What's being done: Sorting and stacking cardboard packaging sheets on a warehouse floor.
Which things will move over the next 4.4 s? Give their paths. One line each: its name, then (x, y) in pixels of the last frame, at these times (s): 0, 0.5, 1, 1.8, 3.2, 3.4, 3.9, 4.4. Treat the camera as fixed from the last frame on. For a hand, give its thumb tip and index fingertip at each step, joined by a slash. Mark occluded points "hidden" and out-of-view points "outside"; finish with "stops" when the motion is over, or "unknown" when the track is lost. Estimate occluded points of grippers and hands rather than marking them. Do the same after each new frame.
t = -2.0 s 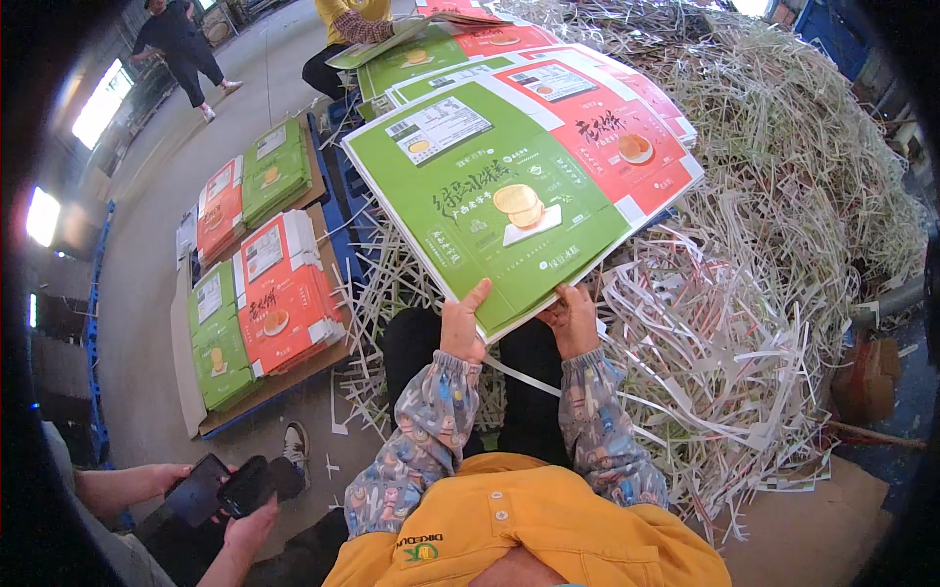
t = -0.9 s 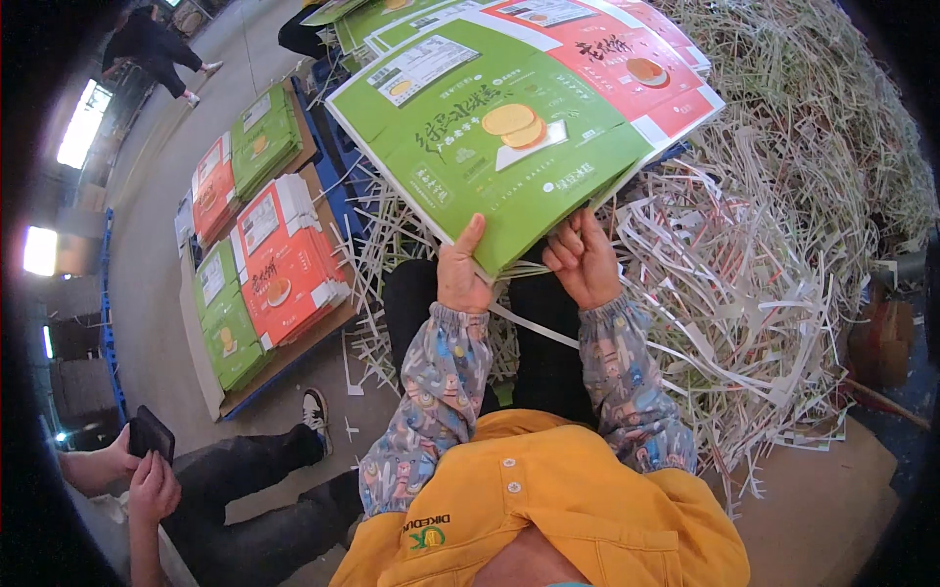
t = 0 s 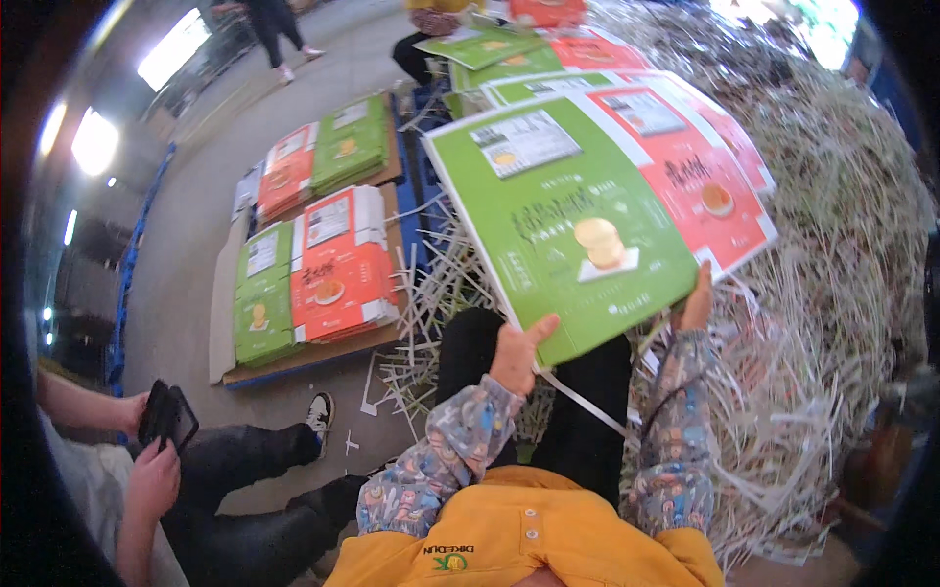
stack of green and red printed cardboard sheets: (602, 213) (605, 199) (584, 197) (592, 199) (598, 197) (597, 195) (596, 198) (602, 202)
left hand: (554, 321)/(553, 306) (564, 321)/(565, 311) (549, 304)/(552, 292) (532, 330)/(545, 332) (461, 266)/(433, 221) (506, 140)/(499, 139) (549, 371)/(549, 362) (518, 296)/(510, 276)
right hand: (709, 262)/(685, 257) (715, 270)/(708, 264) (704, 319)/(706, 313) (605, 294)/(596, 292) (609, 293)/(603, 290) (609, 291)/(606, 287) (606, 295)/(603, 293) (610, 304)/(608, 300)

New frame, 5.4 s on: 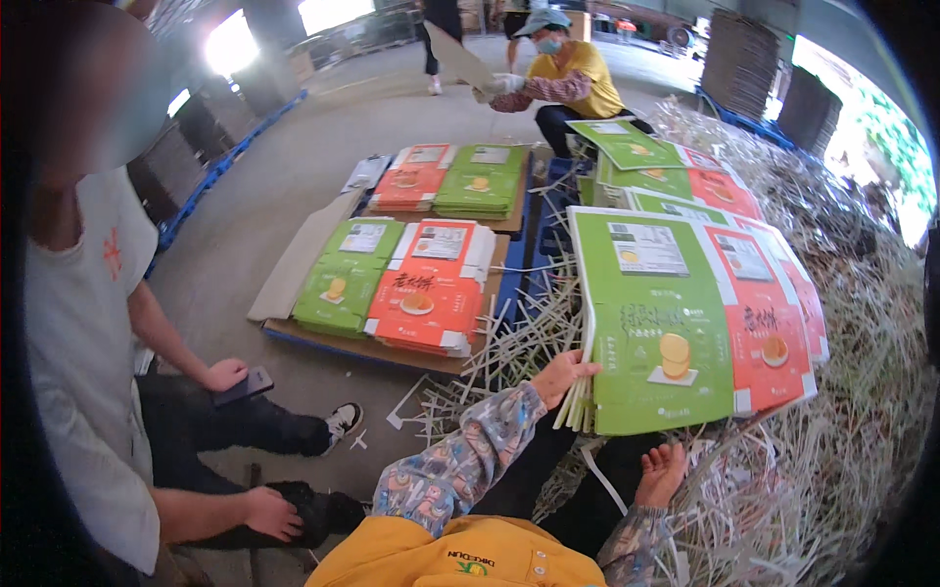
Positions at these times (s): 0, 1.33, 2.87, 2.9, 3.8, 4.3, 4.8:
left hand: (598, 366)/(605, 359) (595, 327)/(596, 330) (593, 332)/(595, 333) (593, 333)/(594, 335) (595, 338)/(599, 333) (382, 153)/(342, 145) (268, 148)/(255, 149)
right hand: (680, 445)/(675, 440) (666, 397)/(658, 390) (668, 407)/(663, 400) (667, 408)/(665, 400) (667, 416)/(658, 407) (680, 399)/(668, 393) (686, 407)/(676, 404)

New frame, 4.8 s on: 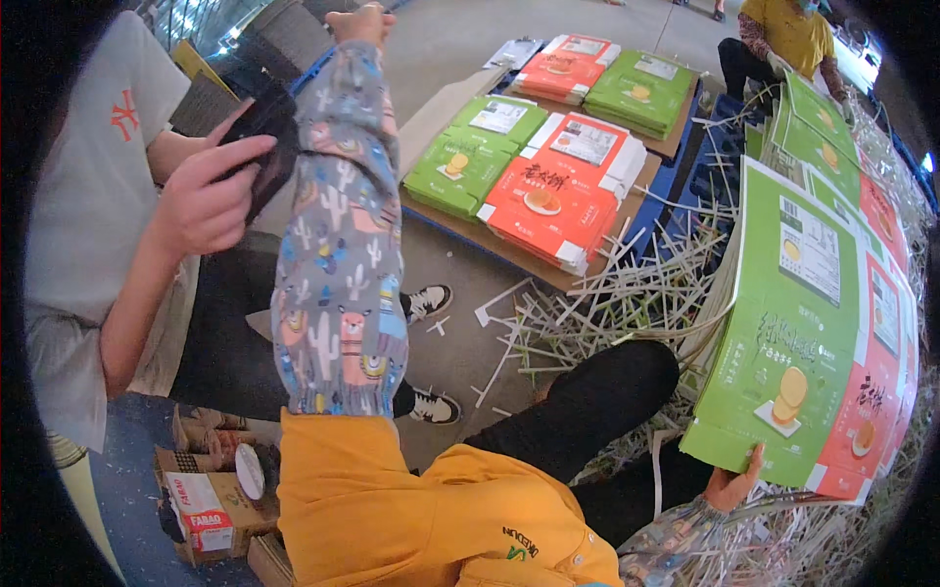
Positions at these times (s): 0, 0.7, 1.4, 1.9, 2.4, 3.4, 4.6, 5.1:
stack of green and red printed cardboard sheets: (801, 340) (808, 343) (812, 344) (818, 349) (816, 354) (813, 353) (806, 362) (803, 359)
left hand: (380, 8)/(364, 10) (710, 292)/(680, 254) (712, 347)/(722, 343) (712, 348)/(717, 343) (717, 350)/(722, 345) (703, 395)/(721, 379) (656, 332)/(665, 317) (715, 322)/(725, 313)

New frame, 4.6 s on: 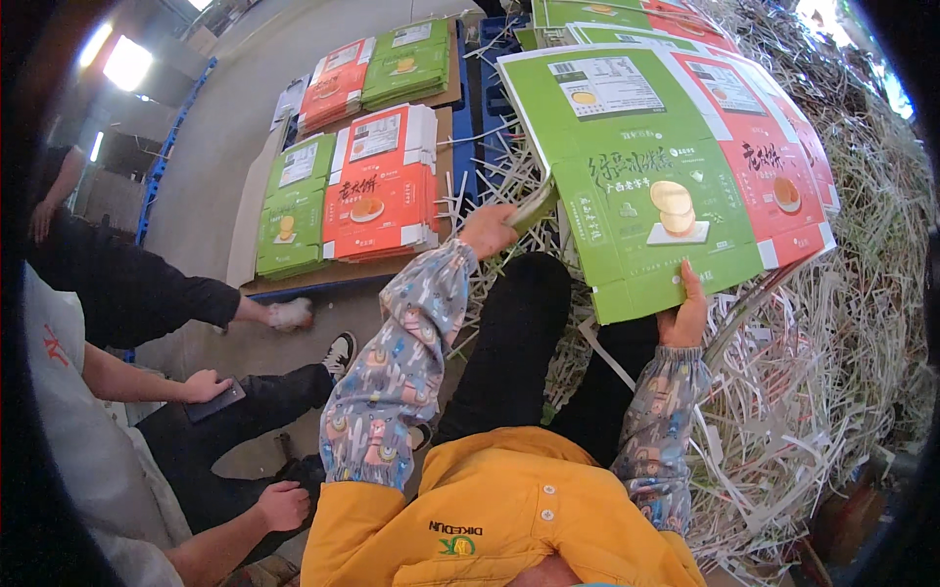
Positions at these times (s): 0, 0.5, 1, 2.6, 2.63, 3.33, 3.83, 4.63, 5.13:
stack of green and red printed cardboard sheets: (673, 169) (664, 167) (665, 167) (667, 166) (670, 162) (661, 159) (657, 153) (666, 161) (659, 162)
left hand: (515, 242)/(517, 225) (552, 195)/(559, 182) (554, 163)/(554, 177) (556, 178)/(561, 169) (564, 178)/(568, 168) (554, 167)/(549, 158) (558, 168)/(538, 162) (565, 182)/(564, 180) (558, 169)/(545, 173)
right hand: (686, 266)/(681, 256) (688, 265)/(681, 256) (688, 270)/(683, 259) (701, 278)/(687, 271) (704, 278)/(688, 270) (696, 273)/(681, 266) (693, 264)/(677, 256) (692, 276)/(670, 266) (686, 269)/(676, 258)

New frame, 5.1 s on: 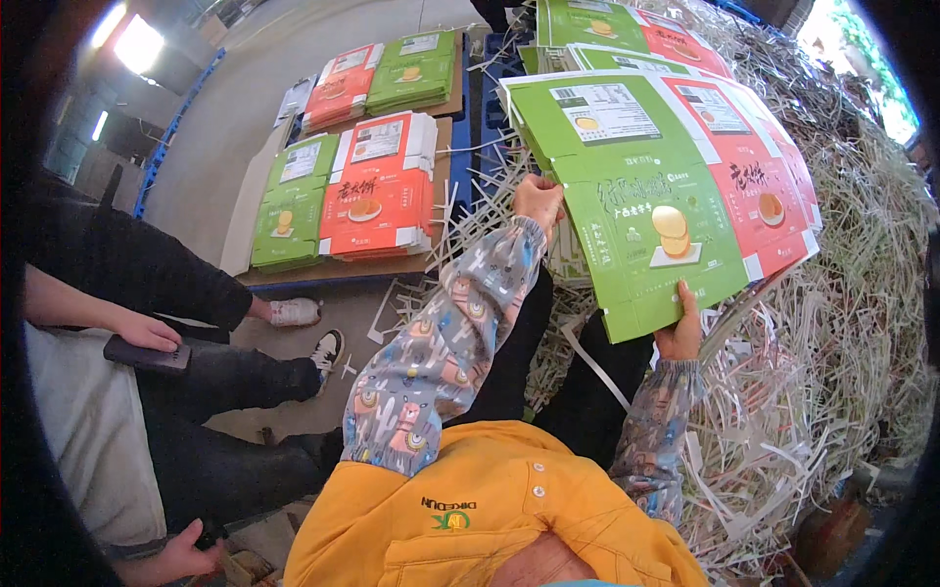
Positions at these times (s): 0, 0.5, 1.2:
left hand: (567, 185)/(553, 187) (560, 178)/(569, 176) (561, 176)/(572, 176)

